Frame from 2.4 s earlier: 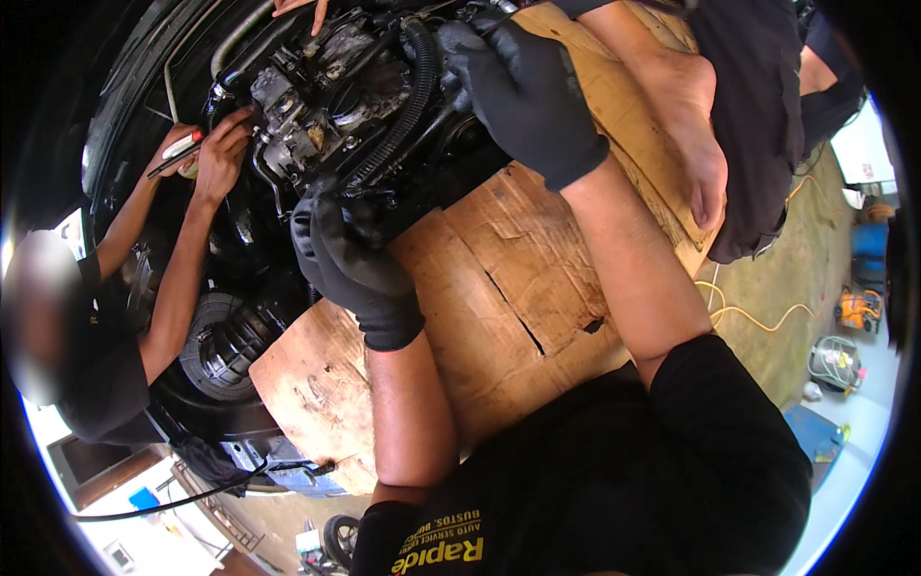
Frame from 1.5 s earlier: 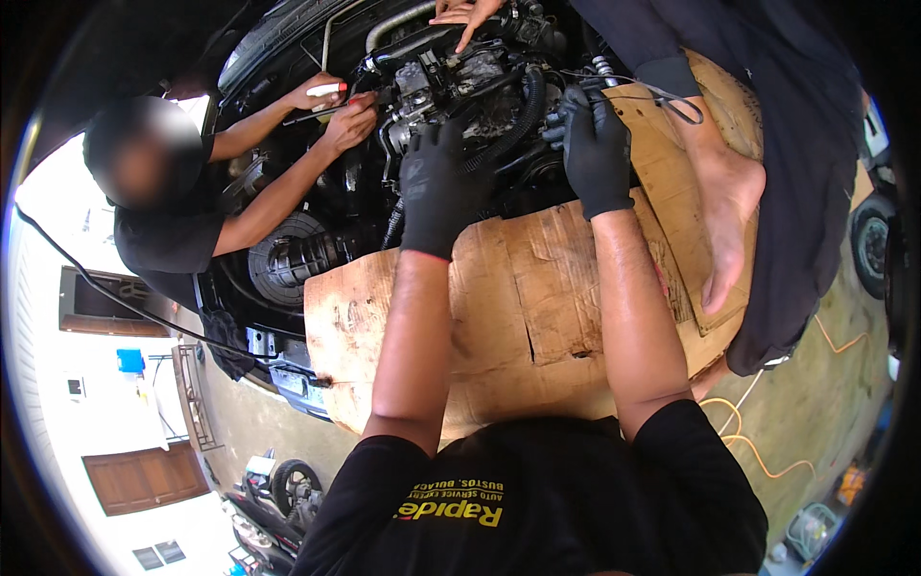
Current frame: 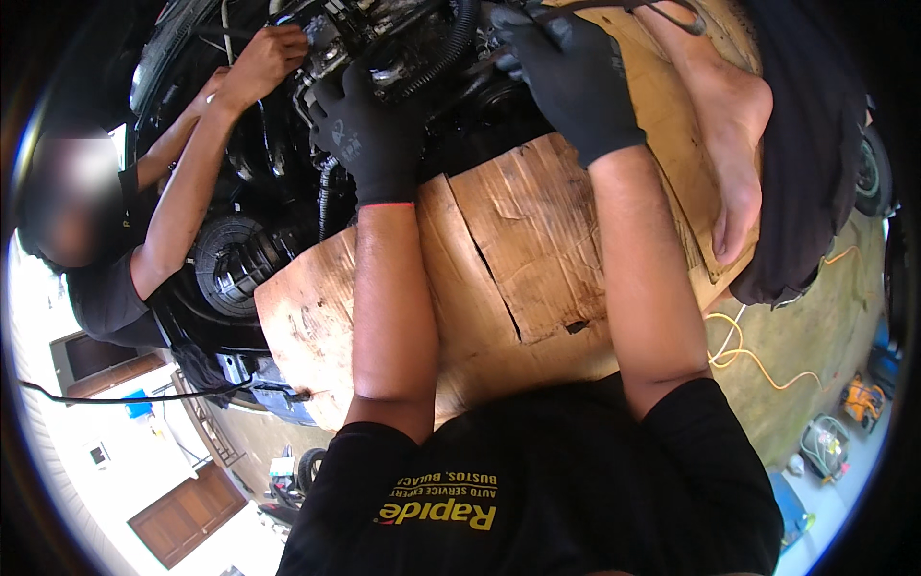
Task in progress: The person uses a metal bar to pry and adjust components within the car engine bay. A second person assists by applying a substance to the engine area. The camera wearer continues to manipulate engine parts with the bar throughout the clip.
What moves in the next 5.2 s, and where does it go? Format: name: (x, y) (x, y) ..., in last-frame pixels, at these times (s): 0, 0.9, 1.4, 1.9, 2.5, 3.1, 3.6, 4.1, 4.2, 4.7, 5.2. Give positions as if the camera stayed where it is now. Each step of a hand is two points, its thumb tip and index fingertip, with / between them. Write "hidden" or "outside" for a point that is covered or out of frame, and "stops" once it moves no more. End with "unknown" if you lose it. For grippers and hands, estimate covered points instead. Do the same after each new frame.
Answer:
bent metal pry bar: (604, 6) (586, 114) (559, 112) (585, 113) (573, 112) (573, 97) (585, 100) (584, 108) (606, 107) (623, 124) (582, 136)
right hand: (514, 21)/(508, 14) (518, 98)/(506, 78) (494, 118)/(483, 109) (515, 93)/(505, 70) (511, 90)/(499, 80) (499, 96)/(499, 83) (510, 87)/(498, 75) (500, 91)/(501, 50) (509, 92)/(510, 48) (591, 68)/(548, 48) (562, 66)/(518, 60)

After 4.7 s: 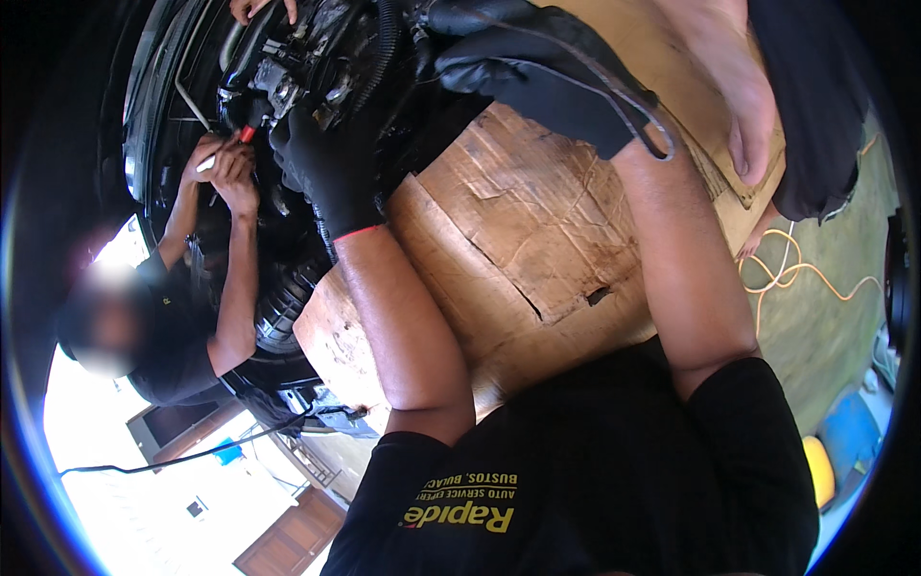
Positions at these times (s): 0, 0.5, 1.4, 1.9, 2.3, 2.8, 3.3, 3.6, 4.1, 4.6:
bent metal pry bar: (573, 55) (529, 86) (552, 67) (573, 66) (547, 66) (557, 80) (574, 68) (559, 100) (527, 120) (521, 127)
left hand: (362, 108)/(316, 99) (372, 109)/(316, 95) (381, 94)/(317, 83) (367, 108)/(317, 98) (366, 108)/(314, 97) (367, 106)/(315, 97) (366, 109)/(314, 99) (366, 108)/(314, 98) (380, 106)/(312, 97) (378, 103)/(318, 92)
right hand: (509, 8)/(453, 9) (473, 20)/(424, 36) (491, 17)/(445, 17) (488, 29)/(445, 29) (515, 26)/(465, 18) (485, 17)/(439, 14) (516, 39)/(456, 20) (477, 53)/(432, 64) (446, 98)/(436, 87) (439, 113)/(431, 102)

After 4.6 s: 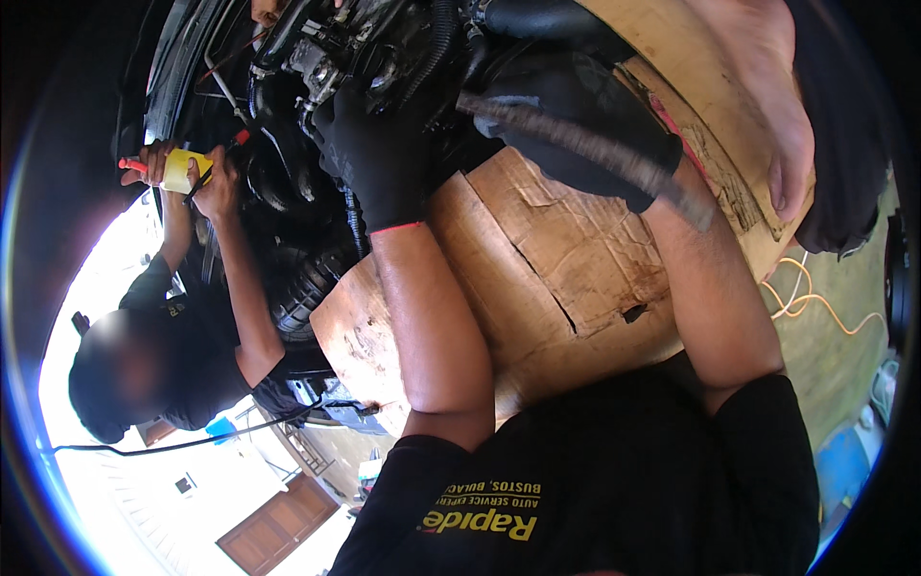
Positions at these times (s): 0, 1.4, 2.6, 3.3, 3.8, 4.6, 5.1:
bent metal pry bar: (578, 140) (619, 74) hidden hidden (747, 102) (710, 111) (722, 95)
left hand: (424, 97)/(361, 78) (416, 100)/(359, 82) (394, 76)/(373, 59) (382, 75)/(370, 71) (384, 81)/(377, 76) (388, 83)/(371, 63) (386, 82)/(373, 62)
right hand: (498, 114)/(489, 102) (516, 77)/(501, 57) (544, 67)/(514, 32) (530, 78)/(514, 52) (521, 80)/(517, 50) (514, 90)/(511, 59) (520, 95)/(518, 67)

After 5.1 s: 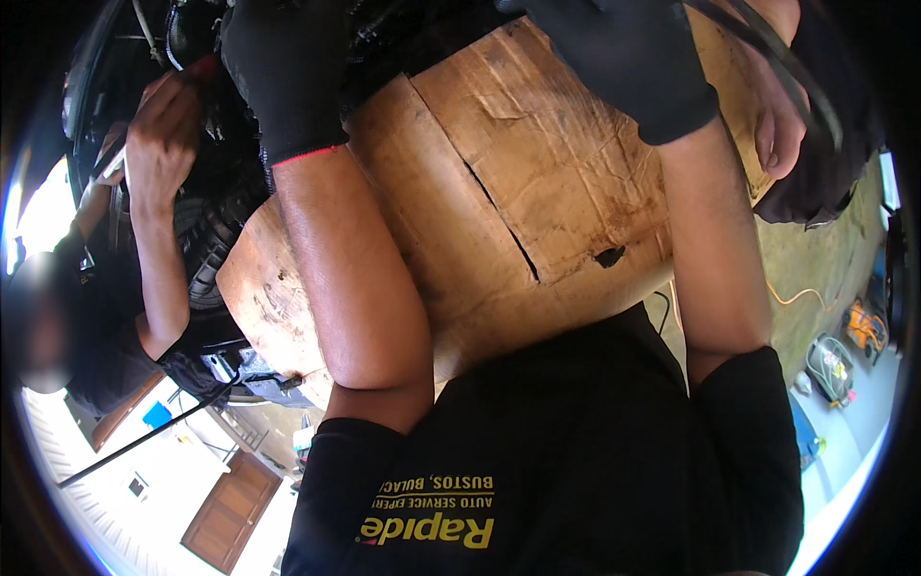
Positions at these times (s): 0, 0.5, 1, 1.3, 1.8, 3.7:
bent metal pry bar: (748, 32) (744, 45) (634, 12) (627, 16) outside outside
left hand: outside outside (331, 59)/(312, 32) (470, 143)/(442, 173) (477, 152)/(451, 177) (483, 161)/(459, 180)
right hand: outside outside outside (467, 5)/outside outside (500, 16)/outside

